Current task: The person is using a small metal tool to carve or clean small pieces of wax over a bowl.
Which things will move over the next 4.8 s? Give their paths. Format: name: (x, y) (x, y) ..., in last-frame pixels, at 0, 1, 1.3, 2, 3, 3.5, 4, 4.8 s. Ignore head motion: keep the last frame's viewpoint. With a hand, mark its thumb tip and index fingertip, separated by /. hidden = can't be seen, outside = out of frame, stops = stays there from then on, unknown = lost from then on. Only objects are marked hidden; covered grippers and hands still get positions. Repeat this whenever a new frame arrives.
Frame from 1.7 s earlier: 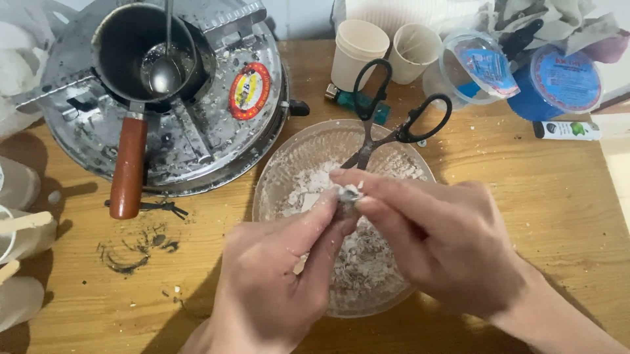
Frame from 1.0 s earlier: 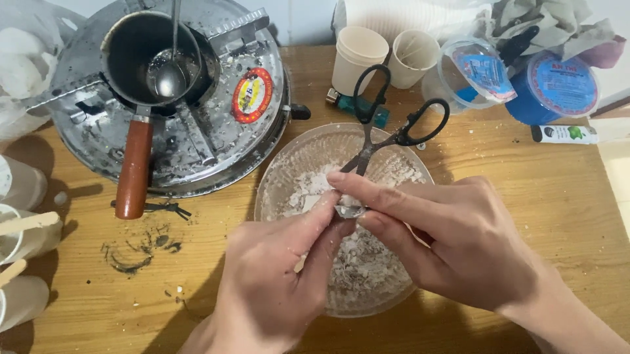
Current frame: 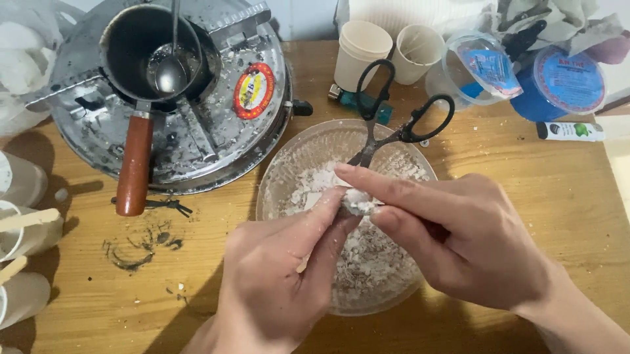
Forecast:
small metal knife: (360, 209) (346, 199) (350, 192) (360, 211) (345, 191) (364, 206) (355, 203) (369, 195)
small white wax piece: (352, 199) (341, 206) (346, 201) (353, 201) (342, 200) (354, 195) (349, 196) (356, 201)
right hand: (381, 220)/(350, 172) (360, 208)/(344, 176) (372, 207)/(343, 171) (374, 223)/(345, 176) (367, 207)/(345, 175) (384, 216)/(351, 170) (371, 214)/(348, 174) (387, 202)/(344, 177)

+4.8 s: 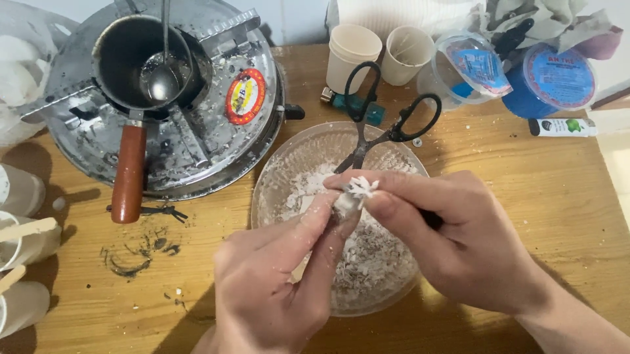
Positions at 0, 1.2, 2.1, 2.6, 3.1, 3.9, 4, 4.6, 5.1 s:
small metal knife: (358, 198) (348, 202) (395, 184) (376, 238) (376, 226) (363, 229) (359, 230) (352, 227) (361, 222)
small white wax piece: (345, 204) (342, 204) (392, 176) (377, 239) (373, 229) (348, 219) (347, 221) (343, 227) (348, 218)
left hand: (343, 226)/(331, 197) (336, 227)/(331, 196) (379, 234)/(343, 188) (376, 250)/(369, 227) (369, 234)/(374, 209) (337, 225)/(343, 217) (341, 227)/(344, 216) (348, 230)/(342, 232) (344, 224)/(343, 244)
right hand: (375, 203)/(334, 180) (365, 217)/(338, 181) (416, 189)/(358, 203) (393, 239)/(411, 276) (393, 222)/(435, 254) (368, 237)/(342, 192) (368, 234)/(339, 196) (367, 235)/(334, 197) (374, 233)/(339, 192)

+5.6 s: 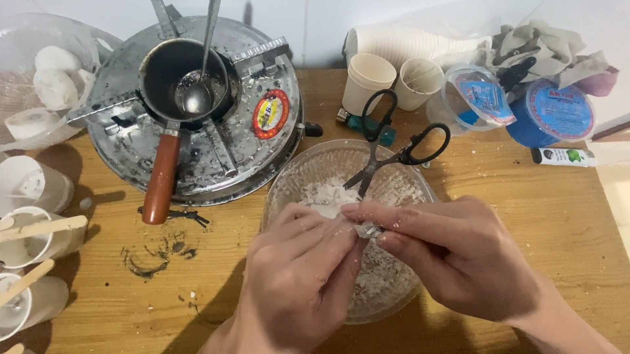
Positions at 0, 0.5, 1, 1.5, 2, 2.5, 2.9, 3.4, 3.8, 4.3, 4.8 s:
small metal knife: (370, 232) (369, 230) (366, 230) (362, 227) (377, 219) (368, 229) (357, 221) (369, 227) (358, 221) (370, 228) (360, 225)
small white wax piece: (361, 229) (358, 220) (356, 226) (353, 225) (357, 216) (361, 221) (353, 223) (359, 219) (353, 223) (358, 217) (354, 225)
left hand: (360, 233)/(344, 263) (353, 226)/(352, 247) (356, 233)/(349, 260) (354, 234)/(343, 268) (358, 224)/(357, 235) (356, 227)/(354, 241) (358, 230)/(347, 260) (355, 230)/(356, 224) (356, 229)/(345, 260) (353, 228)/(356, 220) (354, 228)/(340, 265)
right hand: (383, 239)/(357, 209) (383, 241)/(355, 200) (383, 237)/(357, 203) (375, 236)/(349, 205) (393, 233)/(358, 192) (382, 240)/(355, 201) (374, 235)/(350, 206) (384, 239)/(355, 198) (373, 234)/(351, 204) (388, 238)/(355, 198) (377, 236)/(347, 203)

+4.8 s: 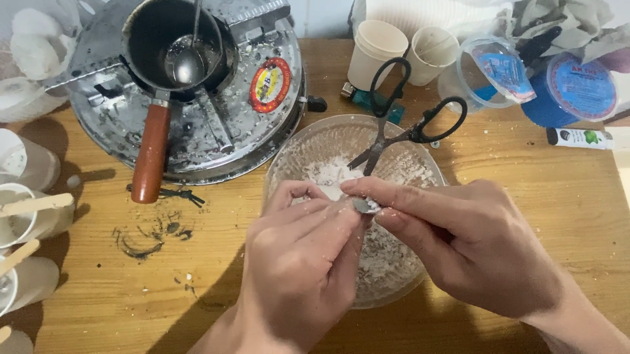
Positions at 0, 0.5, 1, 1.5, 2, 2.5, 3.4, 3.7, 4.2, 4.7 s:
small metal knife: (366, 206) (379, 207) (377, 211) (366, 204) (385, 191) (377, 208) (361, 198) (387, 185) (379, 212) (377, 211)
small white wax piece: (360, 206) (370, 200) (370, 201) (362, 205) (370, 199) (371, 198) (363, 203) (376, 201) stops
left hand: (361, 209)/(345, 249) (366, 212)/(367, 203) (362, 211)/(364, 218) (361, 210)/(352, 248) (367, 208)/(371, 220) (363, 209)/(366, 212) (359, 208)/(358, 241) (364, 212)/(376, 220) (363, 208)/(369, 220) (366, 211)/(364, 235)
right hand: (384, 218)/(352, 183) (399, 221)/(359, 179) (396, 222)/(363, 187) (382, 218)/(359, 184) (405, 205)/(360, 177) (396, 220)/(361, 177) (381, 216)/(361, 184) (405, 199)/(360, 177) (399, 221)/(361, 177) (398, 221)/(361, 182)

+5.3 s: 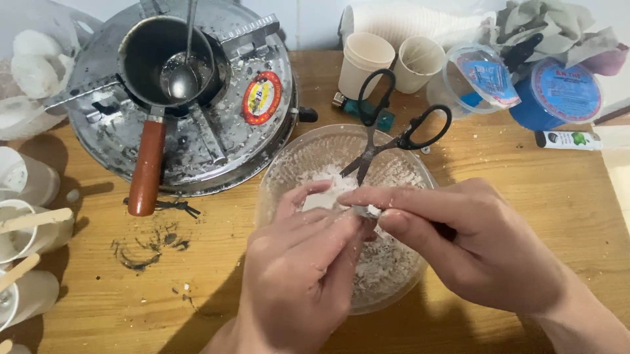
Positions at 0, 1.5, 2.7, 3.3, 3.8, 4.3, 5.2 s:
small metal knife: (366, 211) (369, 211) (395, 164) (492, 165) (480, 199) (428, 223) (417, 243)
small white wax piece: (362, 215) (365, 212) (356, 179) (338, 221) (332, 189) (349, 211) (382, 233)
left hand: (351, 223)/(362, 237) (364, 222)/(371, 225) (348, 175)/(376, 195) (291, 126)/(379, 97) (248, 100)/(354, 46) (215, 127)/(347, 54) (248, 137)/(389, 71)
right hand: (390, 221)/(349, 194) (391, 218)/(352, 189) (402, 179)/(387, 140) (502, 176)/(468, 136) (476, 217)/(466, 186) (444, 236)/(428, 216) (453, 238)/(443, 230)

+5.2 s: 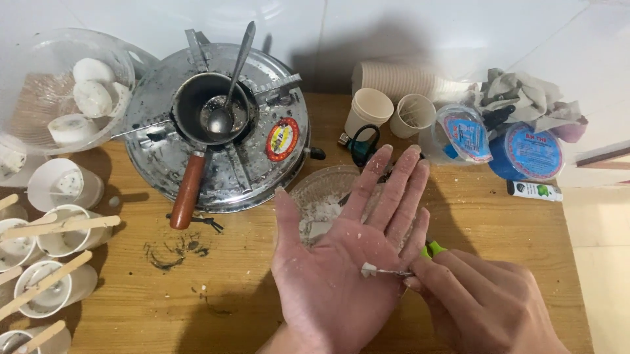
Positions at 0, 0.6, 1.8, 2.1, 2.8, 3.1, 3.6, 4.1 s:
small metal knife: (396, 273) (390, 276) (384, 287) (385, 286) (381, 277) (379, 271) (380, 276) (375, 275)
small white wax piece: (368, 269) (368, 272) (363, 268) (357, 267) (352, 260) stops
left hand: (278, 189)/(385, 148) (281, 192)/(393, 151) (271, 192)/(388, 151) (265, 191)/(375, 149) (258, 190)/(363, 141) (257, 194)/(362, 142) (256, 193)/(367, 140) (258, 193)/(368, 139)
right hand: (423, 273)/(417, 266) (435, 273)/(424, 284) (408, 291)/(420, 302) (409, 292)/(419, 303) (396, 282)/(397, 266) (397, 275)/(399, 269) (415, 272)/(407, 279) (423, 271)/(405, 280)

